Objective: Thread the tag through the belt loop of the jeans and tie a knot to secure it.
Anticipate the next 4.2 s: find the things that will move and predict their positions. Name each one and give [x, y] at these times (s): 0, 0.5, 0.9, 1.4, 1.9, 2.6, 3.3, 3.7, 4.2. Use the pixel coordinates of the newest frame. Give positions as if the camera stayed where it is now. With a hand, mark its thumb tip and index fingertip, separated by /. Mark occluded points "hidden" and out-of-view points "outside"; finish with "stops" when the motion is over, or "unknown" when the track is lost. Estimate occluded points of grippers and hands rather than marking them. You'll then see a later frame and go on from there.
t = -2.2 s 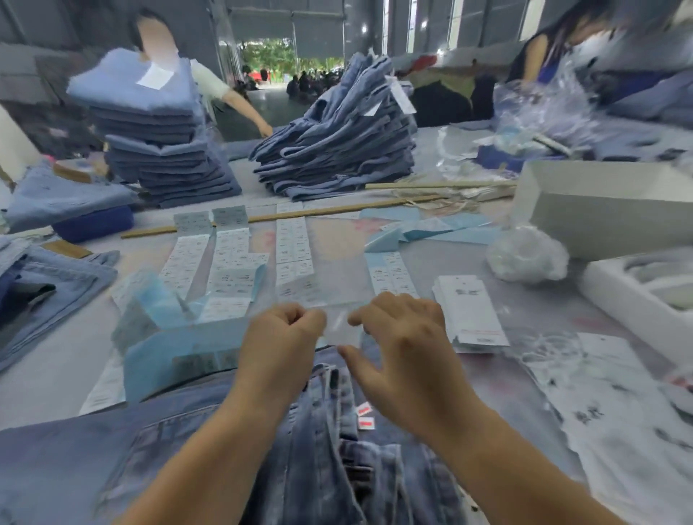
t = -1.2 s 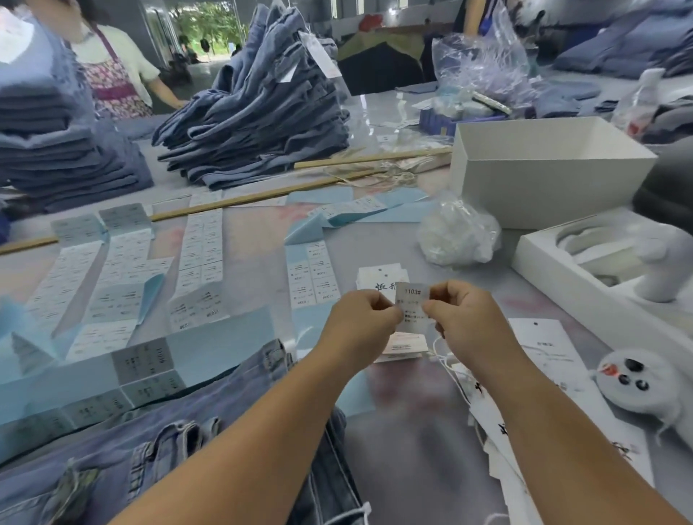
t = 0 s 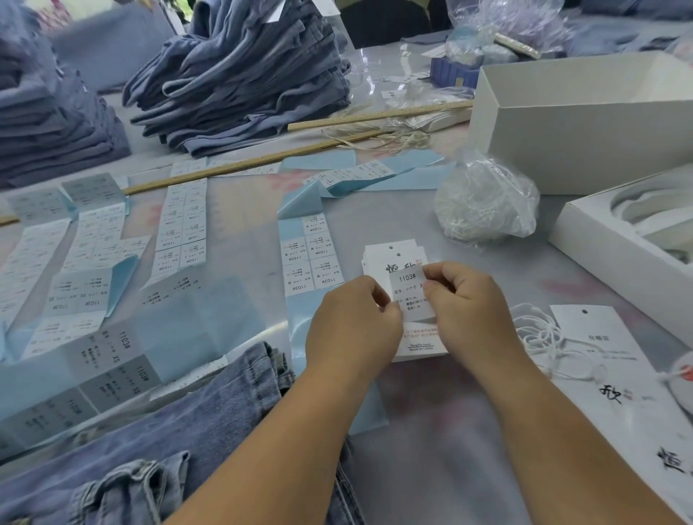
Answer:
small white size sticker: [410, 293] [408, 298] [409, 298] [406, 296] [410, 297] [417, 292] [418, 297] [421, 293] [435, 288]
white printed hang tag: [403, 298] [403, 298] [403, 298] [403, 298] [404, 292] [411, 291] [413, 297] [415, 293] [432, 289]
right hand: [430, 279]/[416, 268] [429, 287]/[419, 272] [426, 294]/[432, 274] [416, 307]/[413, 298] [411, 301]/[433, 286] [429, 286]/[443, 301] [439, 283]/[449, 302] [444, 278]/[448, 303] [463, 275]/[458, 302]

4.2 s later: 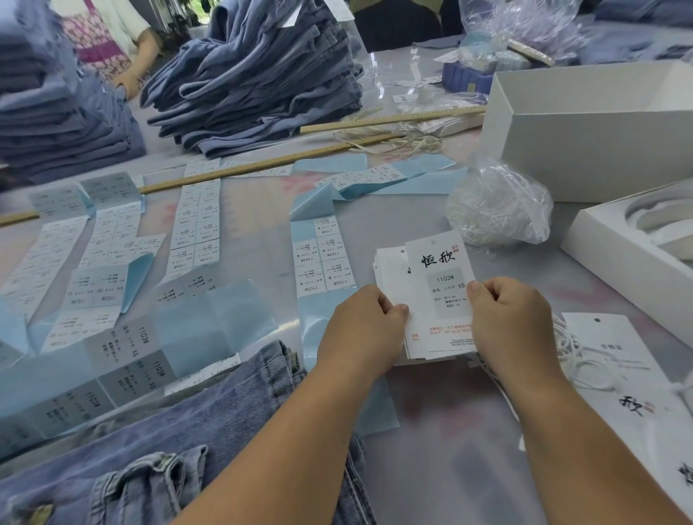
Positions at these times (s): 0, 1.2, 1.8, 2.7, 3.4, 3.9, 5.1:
small white size sticker: [447, 292] [361, 277] [406, 416] [465, 439] outside outside outside
white printed hang tag: [445, 293] [357, 279] [409, 443] [473, 459] outside hidden hidden
white tag string: hidden hidden [536, 394] [522, 361] [304, 456] outside outside
left hand: [399, 299]/[391, 315] [353, 313]/[361, 286] [387, 406]/[396, 407] [446, 436]/[470, 424] outside/[228, 473] outside outside
right hand: [475, 280]/[470, 307] [480, 241]/[471, 252] [526, 425]/[531, 425] [520, 375]/[516, 386] [311, 460]/[275, 434] outside outside

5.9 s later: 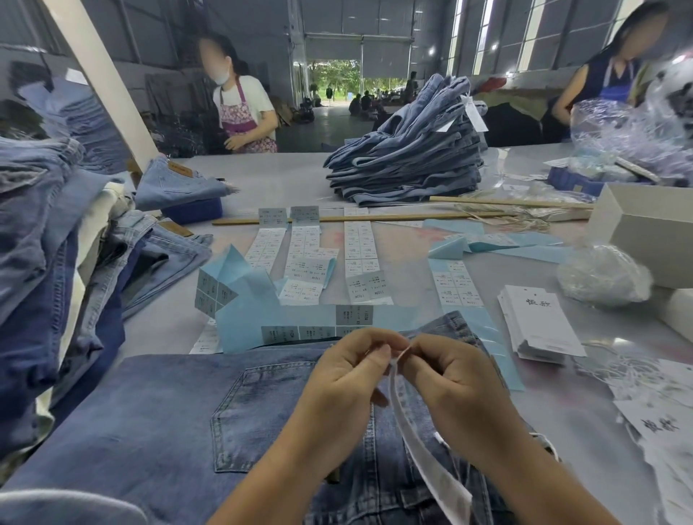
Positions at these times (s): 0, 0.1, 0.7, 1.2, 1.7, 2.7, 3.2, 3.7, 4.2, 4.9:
small white size sticker: [389, 441] [389, 445] [380, 433] [372, 417] [390, 424] [519, 503] outside outside outside outside
white printed hang tag: [422, 455] [390, 445] [381, 434] [369, 418] [388, 424] [513, 499] outside outside outside outside
white tag string: [394, 363] [393, 362] [390, 356] [367, 343] [407, 342] [438, 399] [449, 422] [465, 396] [424, 422] [411, 414]
blue jeans with camouflage pocket trim: [265, 422] [265, 422] [265, 422] [265, 422] [265, 422] [265, 422] [310, 446] [289, 447] [281, 433] [279, 435]
left hand: [395, 347]/[415, 352] [395, 349]/[408, 351] [336, 336]/[337, 319] [318, 310]/[299, 305] [411, 346]/[387, 325] [433, 383]/[430, 374] [430, 425]/[447, 427] [394, 360]/[397, 371] [397, 357]/[392, 359] [397, 403]/[391, 413]
right hand: [401, 357]/[408, 384] [394, 358]/[401, 387] [408, 364]/[400, 380] [427, 381]/[413, 382] [440, 358]/[414, 347] [435, 390]/[437, 401] [443, 422]/[453, 441] [469, 394]/[486, 423] [428, 424]/[439, 446] [412, 415]/[418, 442]

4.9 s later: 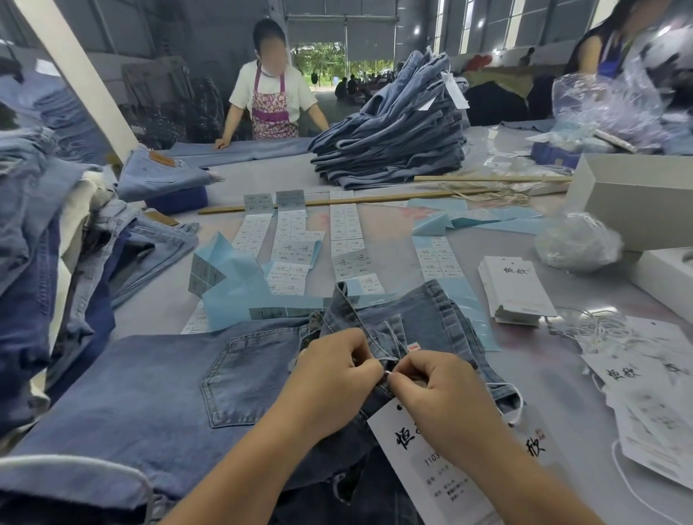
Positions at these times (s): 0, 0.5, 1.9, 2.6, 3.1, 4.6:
small white size sticker: [447, 484] [437, 491] [419, 460] [419, 463] [418, 464] [411, 481]
white printed hang tag: [439, 476] [426, 480] [415, 453] [415, 457] [415, 456] [409, 470]
white tag string: [388, 371] [389, 362] [400, 351] [407, 354] [400, 349] [397, 363]
left hand: [375, 362]/[369, 372] [363, 367]/[392, 343] [377, 330]/[381, 329] [400, 342]/[409, 341] [392, 328]/[403, 346] [392, 350]/[390, 369]
right hand: [389, 372]/[394, 395] [383, 374]/[389, 392] [435, 337]/[415, 344] [426, 335]/[410, 327] [397, 336]/[394, 349] [397, 346]/[401, 376]

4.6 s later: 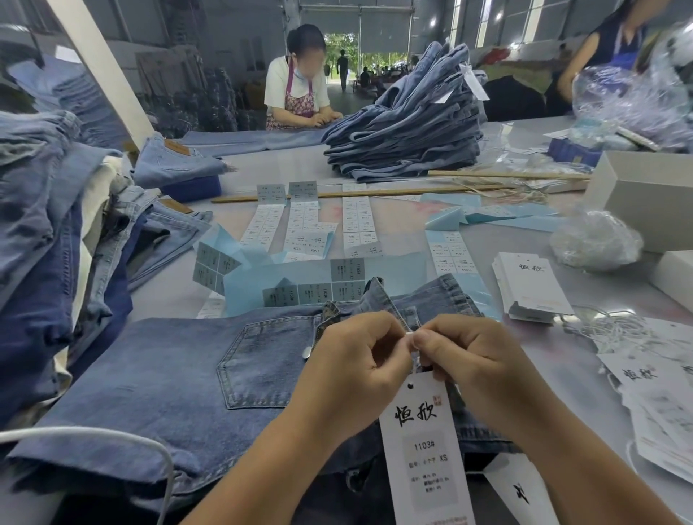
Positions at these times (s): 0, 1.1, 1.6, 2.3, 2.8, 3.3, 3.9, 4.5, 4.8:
small white size sticker: [428, 468] [413, 468] [414, 470] [420, 477] [423, 479] [422, 477] [432, 441] hidden hidden
white printed hang tag: [426, 457] [412, 459] [414, 461] [420, 466] [421, 469] [420, 467] [430, 427] [424, 444] hidden
white tag string: [415, 352] [418, 353] [416, 354] [419, 354] [422, 362] [430, 352] [439, 341] hidden hidden
blue jeans with camouflage pocket trim: [271, 379] [271, 379] [271, 379] [271, 379] [271, 379] [271, 379] [256, 378] [242, 381] [263, 372]
left hand: [410, 339]/[408, 358] [424, 346]/[412, 356] [419, 345]/[407, 357] [422, 348]/[406, 359] [434, 359]/[411, 357] [434, 360]/[420, 356] [359, 330]/[346, 320] [326, 346]/[336, 333] [215, 292]/[217, 280]
right hand: [416, 335]/[418, 365] [423, 332]/[420, 362] [419, 329]/[414, 363] [425, 341]/[420, 368] [427, 353]/[433, 379] [434, 361]/[441, 385] [445, 314]/[451, 337] [342, 342]/[344, 337] [309, 328]/[324, 325]

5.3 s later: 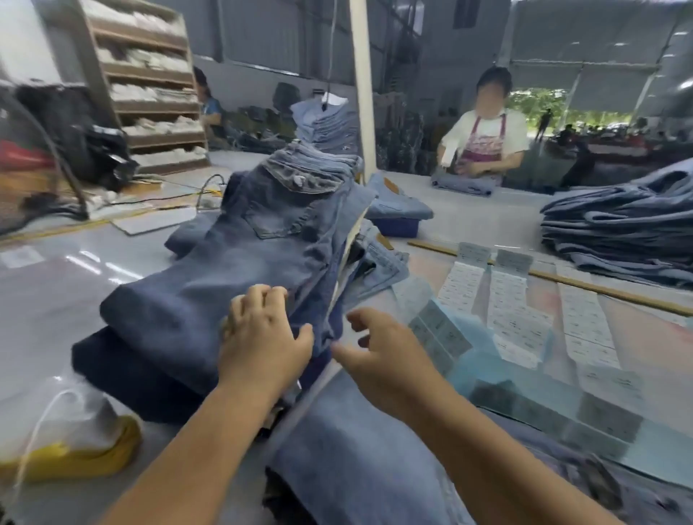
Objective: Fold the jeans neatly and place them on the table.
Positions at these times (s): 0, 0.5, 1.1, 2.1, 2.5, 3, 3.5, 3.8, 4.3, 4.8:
blue jeans with camouflage pocket trim: [244, 265] [244, 252] [331, 323] [464, 512] [415, 483] [399, 439] [414, 444] [439, 468] [442, 478] [419, 466]
left hand: [307, 322]/[283, 291] [280, 288]/[278, 298] [323, 300]/[283, 299] [426, 438]/[404, 440] [380, 465]/[364, 448] [381, 403]/[400, 380] [408, 362]/[395, 375] [473, 438]/[449, 382] [438, 405]/[450, 415] [367, 381]/[385, 346]
right hand: [333, 338]/[337, 326] [287, 262]/[289, 283] [371, 336]/[360, 308] [530, 504]/[529, 511] [470, 415]/[482, 383] [414, 376]/[405, 295] [478, 378]/[480, 364] [511, 414]/[510, 380] [536, 447]/[520, 371] [485, 435]/[458, 408]

